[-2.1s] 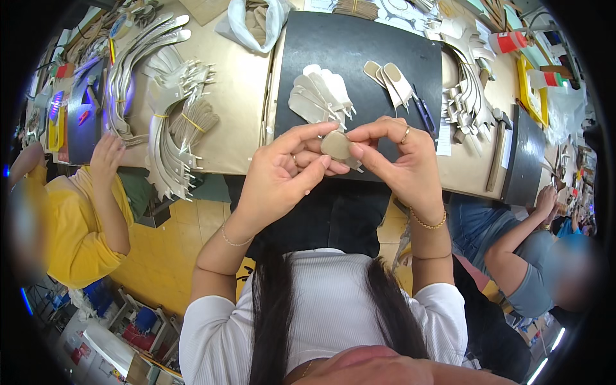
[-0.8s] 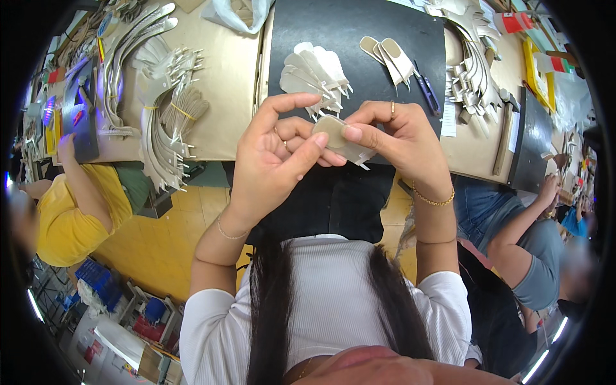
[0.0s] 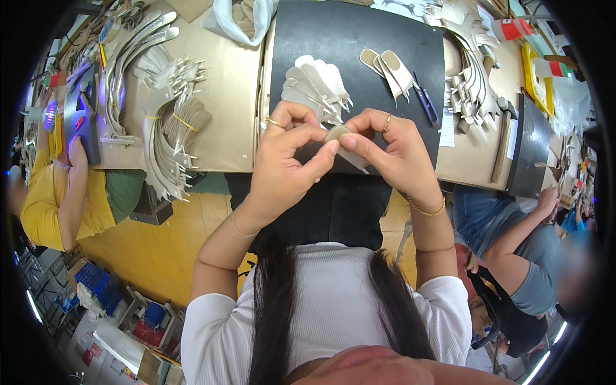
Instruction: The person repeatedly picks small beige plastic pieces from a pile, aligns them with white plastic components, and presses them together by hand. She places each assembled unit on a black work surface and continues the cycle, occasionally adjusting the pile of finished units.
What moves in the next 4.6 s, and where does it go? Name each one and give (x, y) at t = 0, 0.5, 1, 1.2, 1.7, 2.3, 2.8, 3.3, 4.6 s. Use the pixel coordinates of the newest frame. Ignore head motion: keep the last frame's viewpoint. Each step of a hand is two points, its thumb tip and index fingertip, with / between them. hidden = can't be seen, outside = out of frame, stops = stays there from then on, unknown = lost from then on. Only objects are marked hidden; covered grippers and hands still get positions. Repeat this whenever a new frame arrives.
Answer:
white pronged tab: (351, 152) (386, 72) hidden hidden hidden hidden hidden (390, 68) (390, 68)
beige oval pad: (338, 137) hidden hidden hidden hidden hidden hidden (382, 61) (382, 61)
white pronged tab: hidden hidden hidden (319, 105) (323, 112) (319, 112) (293, 122) (327, 156) (334, 164)
beige oval pad: hidden hidden hidden hidden hidden outside (297, 108) (311, 147) (317, 152)
left hand: (333, 151)/(332, 138) (311, 112)/(286, 90) (319, 115)/(299, 93) (317, 112)/(306, 97) (315, 107)/(306, 106) (303, 101)/(300, 98) (278, 116)/(282, 91) (305, 160)/(314, 122) (307, 157)/(300, 107)
right hand: (345, 142)/(346, 136) (372, 40)/(383, 24) outside outside outside outside (308, 97)/(316, 44) (331, 143)/(339, 92) (328, 152)/(330, 140)

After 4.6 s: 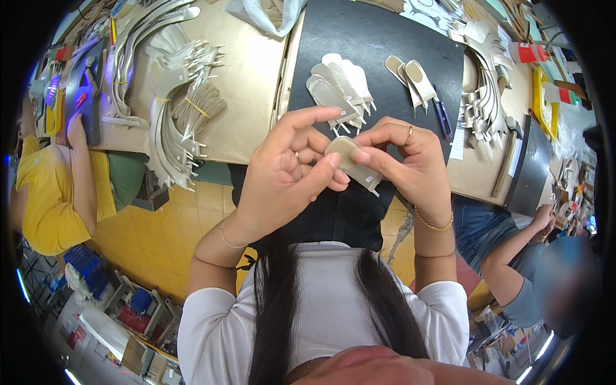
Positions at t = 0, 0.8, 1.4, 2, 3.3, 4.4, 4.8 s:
white pronged tab: (358, 167) (367, 162) (419, 79) hidden hidden (416, 82) (416, 82)
beige oval pad: (342, 154) (352, 145) (415, 69) hidden hidden (411, 77) (411, 77)
white pronged tab: hidden hidden hidden (348, 109) (341, 104) (337, 142) (340, 141)
beige oval pad: hidden hidden hidden hidden outside (322, 133) (330, 132)
left hand: (332, 158)/(330, 107) (339, 147)/(337, 147) (329, 111)/(313, 79) (343, 113)/(334, 96) (319, 100)/(323, 84) (306, 149)/(313, 110) (312, 149)/(323, 112)
right hand: (354, 156)/(355, 143) (359, 143)/(360, 142) (422, 73)/(439, 61) outside outside (339, 123)/(347, 127) (343, 124)/(350, 123)

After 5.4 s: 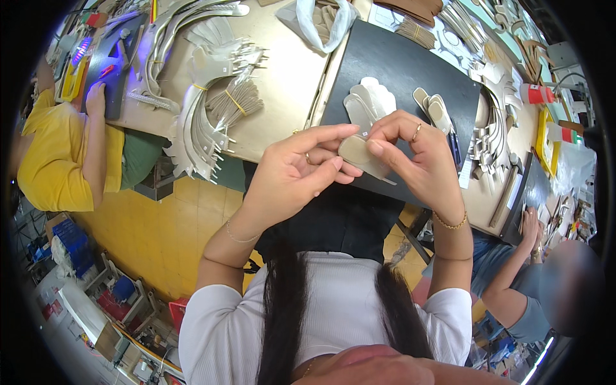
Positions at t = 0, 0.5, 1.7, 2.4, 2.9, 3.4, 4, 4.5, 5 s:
white pronged tab: (367, 160) (370, 161) (377, 153) (438, 118) hidden hidden hidden hidden (445, 112)
beige oval pad: (355, 150) (357, 150) (363, 143) (435, 108) hidden hidden hidden hidden hidden
white pronged tab: hidden hidden hidden hidden (370, 132) (358, 132) (351, 131) (341, 109) (375, 159)
beige oval pad: hidden hidden hidden hidden hidden hidden outside (335, 55) (363, 147)
left hand: (340, 164)/(352, 129) (346, 164)/(355, 127) (342, 145)/(331, 97) (354, 123)/(346, 98) (356, 127)/(346, 124) (351, 132)/(340, 123) (338, 115)/(338, 107) (321, 99)/(325, 81) (351, 154)/(367, 120)
right hand: (371, 144)/(375, 143) (373, 145)/(376, 142) (370, 147)/(373, 147) (441, 108)/(455, 95) outside outside outside (348, 54)/(350, 59) (381, 145)/(385, 146)

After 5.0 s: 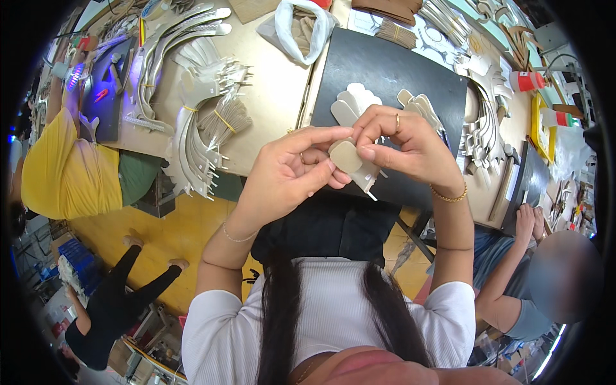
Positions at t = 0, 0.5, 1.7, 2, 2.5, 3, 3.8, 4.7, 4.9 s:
white pronged tab: (358, 167) (370, 180) (370, 186) (372, 183) (424, 124) hidden hidden (424, 114) (424, 114)
beige oval pad: (346, 157) (357, 166) (357, 175) (359, 172) (419, 113) hidden hidden (419, 108) (419, 108)
white pronged tab: hidden hidden hidden hidden hidden (359, 134) (352, 143) (347, 145) (357, 154)
beige oval pad: hidden hidden hidden hidden hidden hidden outside (339, 134) (348, 146)
left hand: (334, 164)/(347, 130) (339, 182)/(355, 144) (346, 181)/(346, 132) (351, 178)/(339, 117) (334, 127)/(323, 98) (349, 126)/(337, 116) (348, 134)/(351, 131) (324, 136)/(330, 112) (336, 153)/(344, 123)
right hand: (363, 153)/(368, 153) (372, 163)/(377, 162) (367, 180)/(374, 174) (368, 176)/(375, 172) (426, 120)/(434, 108) (308, 14)/(310, 9) outside (351, 132)/(354, 132) (365, 148)/(366, 146)

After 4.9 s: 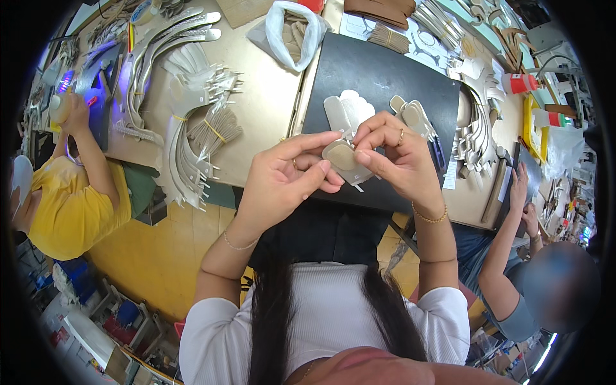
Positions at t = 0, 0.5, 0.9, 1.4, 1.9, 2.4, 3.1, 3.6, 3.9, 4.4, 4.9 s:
white pronged tab: (350, 165) (357, 174) (354, 177) (356, 179) (359, 181) (359, 182) (415, 124) hidden hidden hidden hidden
beige oval pad: (341, 156) (347, 164) (343, 165) (345, 166) (348, 168) (349, 168) (411, 116) hidden hidden hidden hidden
white pronged tab: hidden hidden hidden hidden hidden hidden hidden (352, 141) (349, 146) (336, 138) (323, 131)
left hand: (329, 164)/(337, 133) (339, 178)/(345, 145) (336, 171)/(343, 142) (334, 169)/(331, 128) (341, 172)/(332, 128) (343, 172)/(321, 127) (339, 124)/(323, 91) (353, 135)/(344, 125) (349, 130)/(348, 133) (332, 123)/(335, 128) (306, 124)/(309, 106)
right hand: (359, 158)/(359, 156) (365, 166)/(369, 163) (360, 166)/(367, 162) (361, 168)/(359, 163) (363, 170)/(365, 172) (358, 171)/(363, 168) (423, 120)/(430, 120) outside outside outside outside

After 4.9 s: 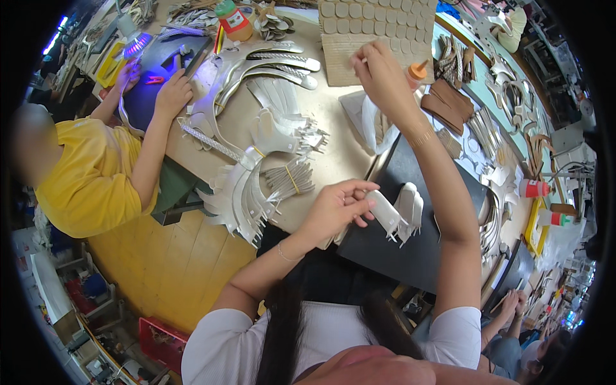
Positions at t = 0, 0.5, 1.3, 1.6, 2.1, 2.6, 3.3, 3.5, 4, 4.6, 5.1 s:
white pronged tab: (383, 212) (398, 245) (403, 267) (403, 269) (404, 268) (405, 268) (406, 261) (433, 236) hidden hidden hidden
beige oval pad: (358, 60) (395, 237) (397, 258) (397, 259) (398, 259) (399, 259) (401, 251) (432, 228) hidden hidden hidden
white pronged tab: hidden hidden hidden hidden hidden hidden hidden hidden (403, 221) (399, 214) (398, 208)
left hand: (373, 202)/(377, 186) (381, 235)/(393, 213) (384, 266)/(401, 243) (388, 265)/(400, 243) (390, 263)/(402, 242) (391, 261)/(401, 227) (399, 255)/(397, 213) (389, 228)/(395, 196) (405, 209)/(407, 192) (400, 210)/(390, 206) (400, 207)/(392, 204)
right hand: (356, 62)/(360, 62) (406, 237)/(403, 235) (410, 259)/(411, 257) (410, 262)/(412, 260) (410, 261)/(414, 259) (408, 264)/(408, 255) (405, 254)/(407, 252) (437, 234)/(443, 223) (429, 167)/(435, 157) (376, 42)/(381, 43) (379, 44)/(381, 43)

